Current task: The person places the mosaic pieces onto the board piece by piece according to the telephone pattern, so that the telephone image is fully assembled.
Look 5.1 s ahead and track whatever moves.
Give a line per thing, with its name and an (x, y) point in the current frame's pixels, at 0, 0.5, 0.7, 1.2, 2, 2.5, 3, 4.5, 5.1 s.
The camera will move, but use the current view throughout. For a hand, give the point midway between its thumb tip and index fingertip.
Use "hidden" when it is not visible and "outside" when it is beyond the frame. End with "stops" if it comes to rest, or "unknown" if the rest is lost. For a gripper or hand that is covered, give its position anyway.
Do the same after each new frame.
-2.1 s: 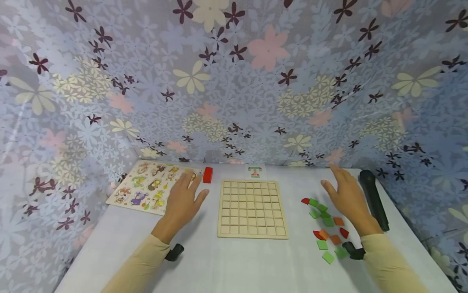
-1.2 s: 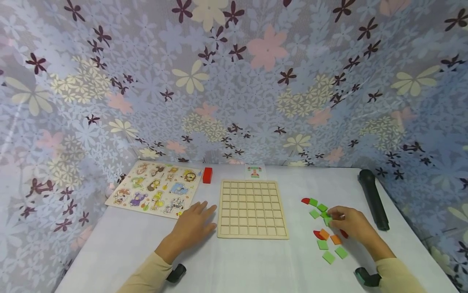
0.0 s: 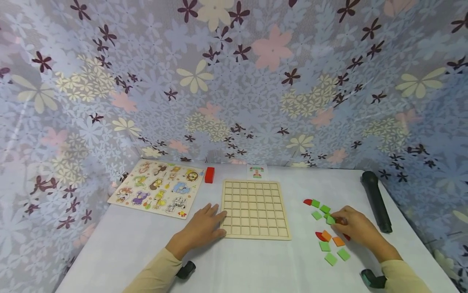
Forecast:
green square tile: (331, 221) (332, 218) (334, 214) (313, 191) (238, 197) stops
red quarter-circle tile: hidden hidden hidden hidden (346, 212) (346, 212) (346, 212) (343, 213) (339, 200)
right hand: (336, 221) (338, 220) (338, 213) (316, 189) (244, 195) (242, 197) (245, 190) (349, 211) (340, 192)

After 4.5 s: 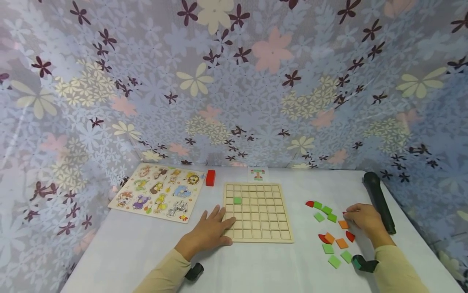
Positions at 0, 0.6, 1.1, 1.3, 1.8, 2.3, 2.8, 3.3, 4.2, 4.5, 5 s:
red quarter-circle tile: (346, 214) (342, 201) (322, 183) (304, 179) (259, 181) (239, 191) stops
right hand: (351, 213) (342, 193) (326, 181) (308, 177) (264, 180) (244, 190) (244, 192) (247, 186) (344, 188) (337, 198) (330, 210)

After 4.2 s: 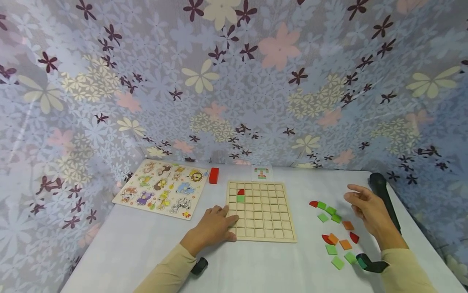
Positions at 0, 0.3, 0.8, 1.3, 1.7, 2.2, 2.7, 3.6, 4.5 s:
green square tile: (331, 210) (331, 210) (331, 210) (332, 205) (327, 186) (289, 177) (259, 183) (249, 192) (249, 193)
right hand: (349, 189) (342, 198) (335, 210) (338, 204) (329, 184) (295, 176) (266, 182) (255, 192) (336, 190)

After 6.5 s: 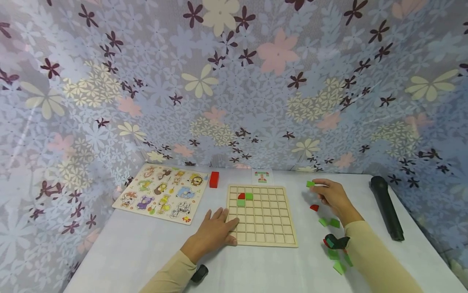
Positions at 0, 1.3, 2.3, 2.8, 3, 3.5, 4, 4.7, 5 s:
green square tile: (311, 184) (256, 196) stops
green square tile: (335, 223) (335, 223) (335, 223) (335, 223) (335, 223) (335, 223) (335, 222) (335, 205) (324, 187)
right hand: (316, 183) (263, 195) (264, 195) (321, 190) (335, 201) (340, 217) (339, 221) (337, 201) (328, 185)

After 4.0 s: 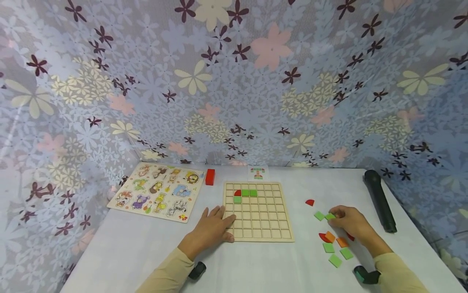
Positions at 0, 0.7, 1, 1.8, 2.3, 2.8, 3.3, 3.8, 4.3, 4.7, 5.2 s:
green square tile: (330, 216) (329, 200) (319, 182) (275, 181) (261, 192) stops
right hand: (334, 215) (332, 196) (323, 181) (282, 179) (267, 191) (268, 190) (310, 182) (324, 190) (314, 197) (312, 201) (313, 204)

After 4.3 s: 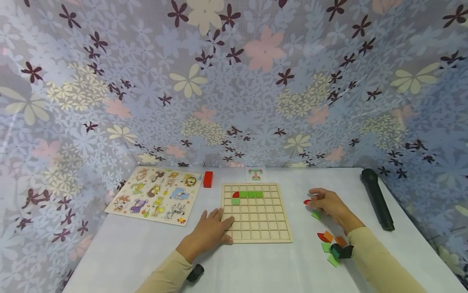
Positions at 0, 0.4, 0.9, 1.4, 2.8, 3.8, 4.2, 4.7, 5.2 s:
red quarter-circle tile: (307, 203) (306, 202) (308, 202) (310, 199) (275, 188) (267, 194) stops
right hand: (312, 196) (310, 201) (311, 204) (310, 202) (279, 188) (272, 194) (283, 183) (328, 189) (324, 205)

